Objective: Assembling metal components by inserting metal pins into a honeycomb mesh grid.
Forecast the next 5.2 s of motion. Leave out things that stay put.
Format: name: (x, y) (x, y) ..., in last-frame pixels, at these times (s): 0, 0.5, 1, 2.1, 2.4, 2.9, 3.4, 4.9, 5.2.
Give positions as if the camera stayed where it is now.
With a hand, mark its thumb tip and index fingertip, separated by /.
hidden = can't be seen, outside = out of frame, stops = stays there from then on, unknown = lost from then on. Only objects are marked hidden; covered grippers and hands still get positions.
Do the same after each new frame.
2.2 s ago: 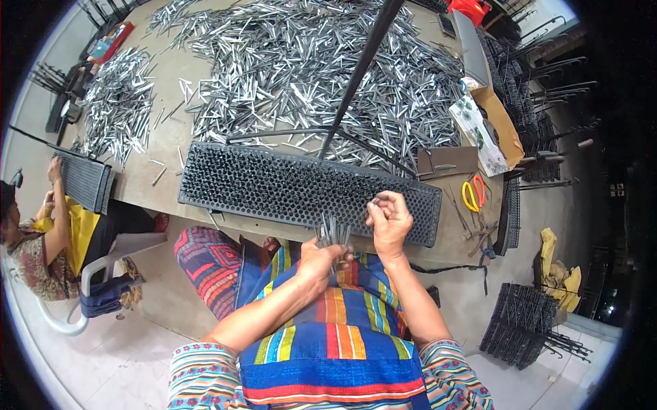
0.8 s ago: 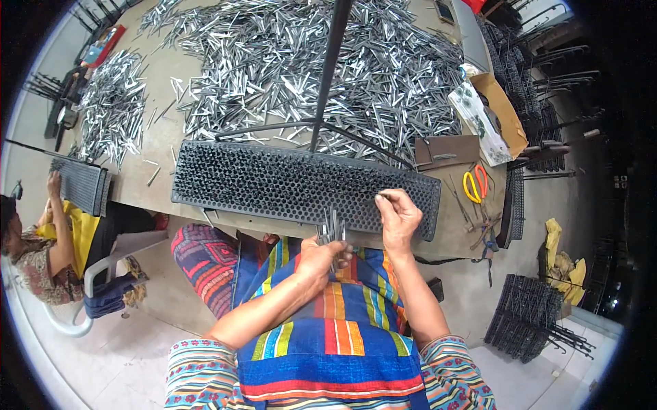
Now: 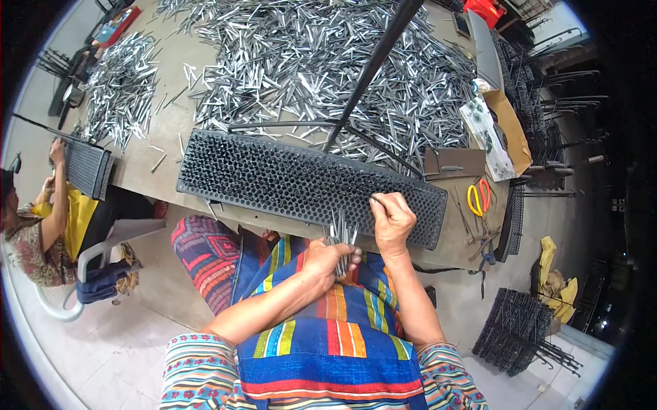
bundle of metal pins: (342, 238) (343, 237) (342, 234) (349, 250) (347, 264) (333, 262) (333, 245) (313, 234) (316, 235)
single metal pin: hidden hidden hidden (364, 232) (397, 200) (386, 201) hidden hidden hidden
left hand: (352, 247)/(353, 244) (353, 247)/(354, 243) (354, 243)/(353, 240) (360, 263)/(360, 260) (354, 277)/(359, 269) (342, 274)/(344, 264) (346, 255)/(347, 249) (327, 241)/(329, 237) (330, 243)/(330, 237)
right hand: (375, 200)/(377, 196) (382, 201)/(384, 197) (380, 202)/(382, 200) (370, 223)/(372, 222) (393, 201)/(397, 201) (385, 204)/(389, 201) (361, 232)/(361, 226) (354, 200)/(355, 198) (348, 193)/(351, 190)

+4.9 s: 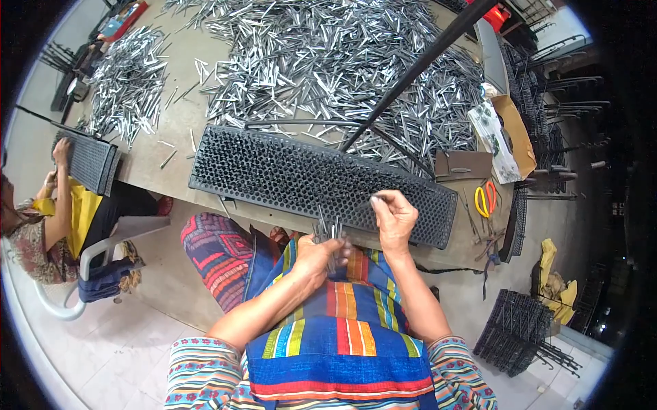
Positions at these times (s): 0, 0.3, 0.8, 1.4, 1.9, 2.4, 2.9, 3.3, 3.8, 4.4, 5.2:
bundle of metal pins: (330, 233) (332, 234) (335, 234) (336, 232) (339, 232) (341, 243) (350, 248) (348, 250) (352, 254) (347, 261) (351, 230)
single metal pin: hidden hidden hidden hidden hidden hidden hidden hidden (356, 226) (380, 193) hidden
left hand: (344, 240)/(344, 237) (346, 243)/(346, 237) (348, 241)/(347, 236) (351, 240)/(352, 235) (352, 240)/(353, 236) (354, 251)/(356, 248) (362, 260)/(364, 256) (360, 259)/(363, 256) (365, 265)/(367, 259) (356, 274)/(359, 267) (362, 241)/(363, 234)
right hand: (371, 200)/(372, 198) (366, 193)/(369, 191) (361, 198)/(361, 192) (366, 221)/(366, 223) (371, 196)/(374, 190) (373, 200)/(373, 189) (373, 206)/(376, 197) (372, 197)/(374, 195) (367, 214)/(367, 208) (382, 194)/(385, 193) (381, 202)/(380, 196)

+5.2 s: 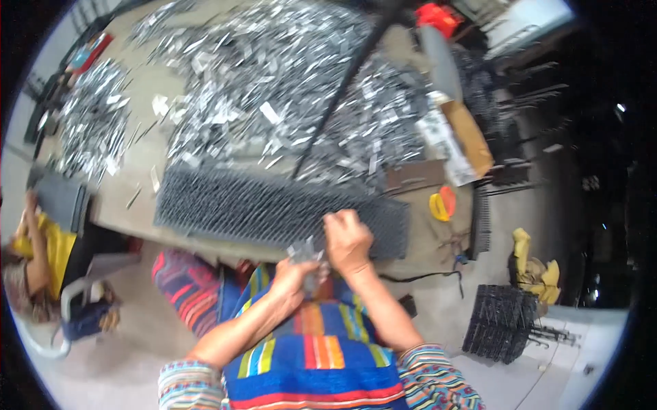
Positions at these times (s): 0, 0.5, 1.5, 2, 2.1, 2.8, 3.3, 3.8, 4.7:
bundle of metal pins: (307, 254) (295, 258) (305, 257) (310, 258) (305, 256) (306, 258) (310, 259) (307, 258) (301, 273)
left hand: (319, 263)/(319, 256) (310, 262)/(311, 257) (314, 264)/(314, 260) (320, 264)/(321, 259) (317, 263)/(319, 258) (317, 264)/(317, 259) (321, 264)/(322, 257) (322, 264)/(323, 261) (314, 281)/(313, 275)
right hand: (332, 224)/(330, 219) (318, 253)/(316, 254) (331, 224)/(332, 221) (329, 245)/(329, 243) (340, 236)/(340, 234) (342, 225)/(342, 221) (340, 235)/(341, 229) (347, 240)/(349, 238) (351, 228)/(352, 223)

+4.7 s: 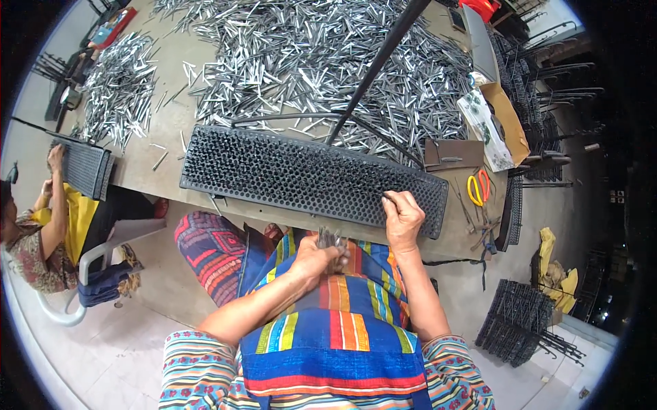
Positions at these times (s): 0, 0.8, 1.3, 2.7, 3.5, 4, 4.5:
bundle of metal pins: (332, 242) (337, 236) (326, 242) (315, 257) (317, 235) (326, 228) (327, 228)
left hand: (344, 251)/(344, 245) (351, 244)/(353, 240) (343, 248)/(344, 247) (326, 266)/(329, 263) (331, 240)/(333, 235) (340, 232)/(341, 227) (341, 235)/(342, 229)
right hand: (388, 199)/(389, 194) (354, 231)/(354, 230) (350, 224)/(350, 224) (348, 192)/(349, 189) (336, 230)/(336, 225) (348, 218)/(349, 222) (348, 220)/(350, 223)

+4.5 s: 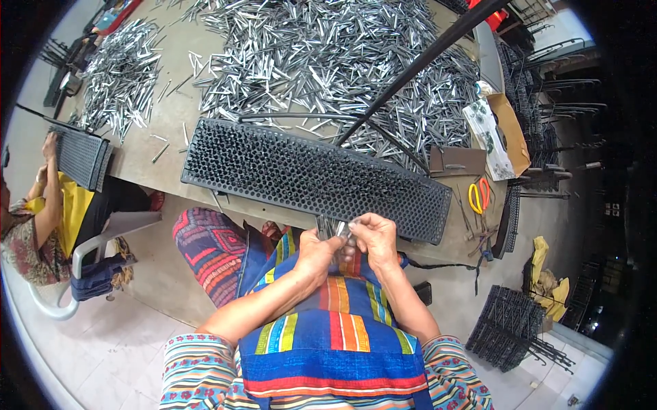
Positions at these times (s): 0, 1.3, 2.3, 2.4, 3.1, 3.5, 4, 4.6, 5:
bundle of metal pins: (333, 231) (333, 227) (335, 227) (335, 226) (339, 227) (335, 226) (345, 234) (343, 240) (344, 262)
single metal pin: hidden hidden hidden hidden (362, 224) (392, 197) hidden hidden hidden
single metal pin: hidden hidden hidden hidden hidden hidden hidden (373, 232) (398, 202)
left hand: (346, 238)/(347, 232) (345, 233)/(343, 228) (347, 233)/(349, 231) (347, 233)/(349, 230) (355, 232)/(357, 229) (348, 233)/(348, 230) (354, 242)/(357, 237) (356, 249)/(359, 244) (349, 272)/(354, 269)
right hand: (354, 223)/(355, 226) (367, 195)/(369, 190) (384, 199)/(385, 199) (380, 200)/(383, 199) (372, 216)/(374, 214) (391, 199)/(395, 201) (368, 221)/(371, 215) (381, 224)/(381, 222) (395, 205)/(397, 201)

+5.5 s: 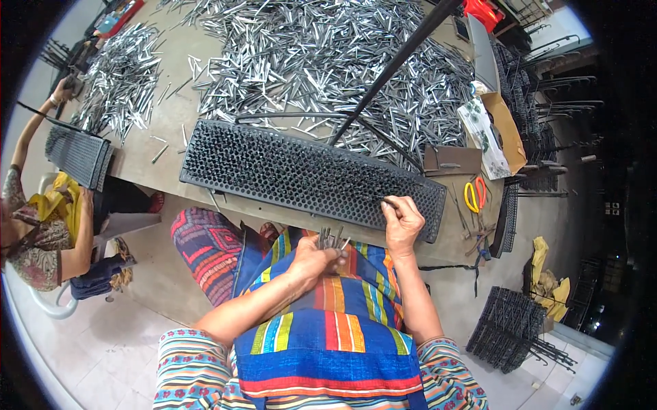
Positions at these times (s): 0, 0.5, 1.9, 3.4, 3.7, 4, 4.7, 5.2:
bundle of metal pins: (331, 243) (329, 237) (316, 255) (318, 232) (317, 225) (322, 228) stops
single metal pin: hidden hidden hidden (336, 222) (347, 196) (353, 194) hidden hidden
left hand: (339, 252)/(343, 246) (340, 245)/(343, 238) (327, 267)/(328, 260) (329, 235)/(330, 230) (331, 231)/(333, 226) (333, 237)/(335, 231) (334, 233)/(336, 229) (337, 233)/(339, 229)
right hand: (386, 206)/(388, 199) (379, 209)/(380, 203) (347, 194)/(347, 190) (341, 212)/(341, 208) (357, 197)/(359, 195) (356, 195)/(356, 192) (340, 194)/(342, 191) (349, 220)/(350, 220)

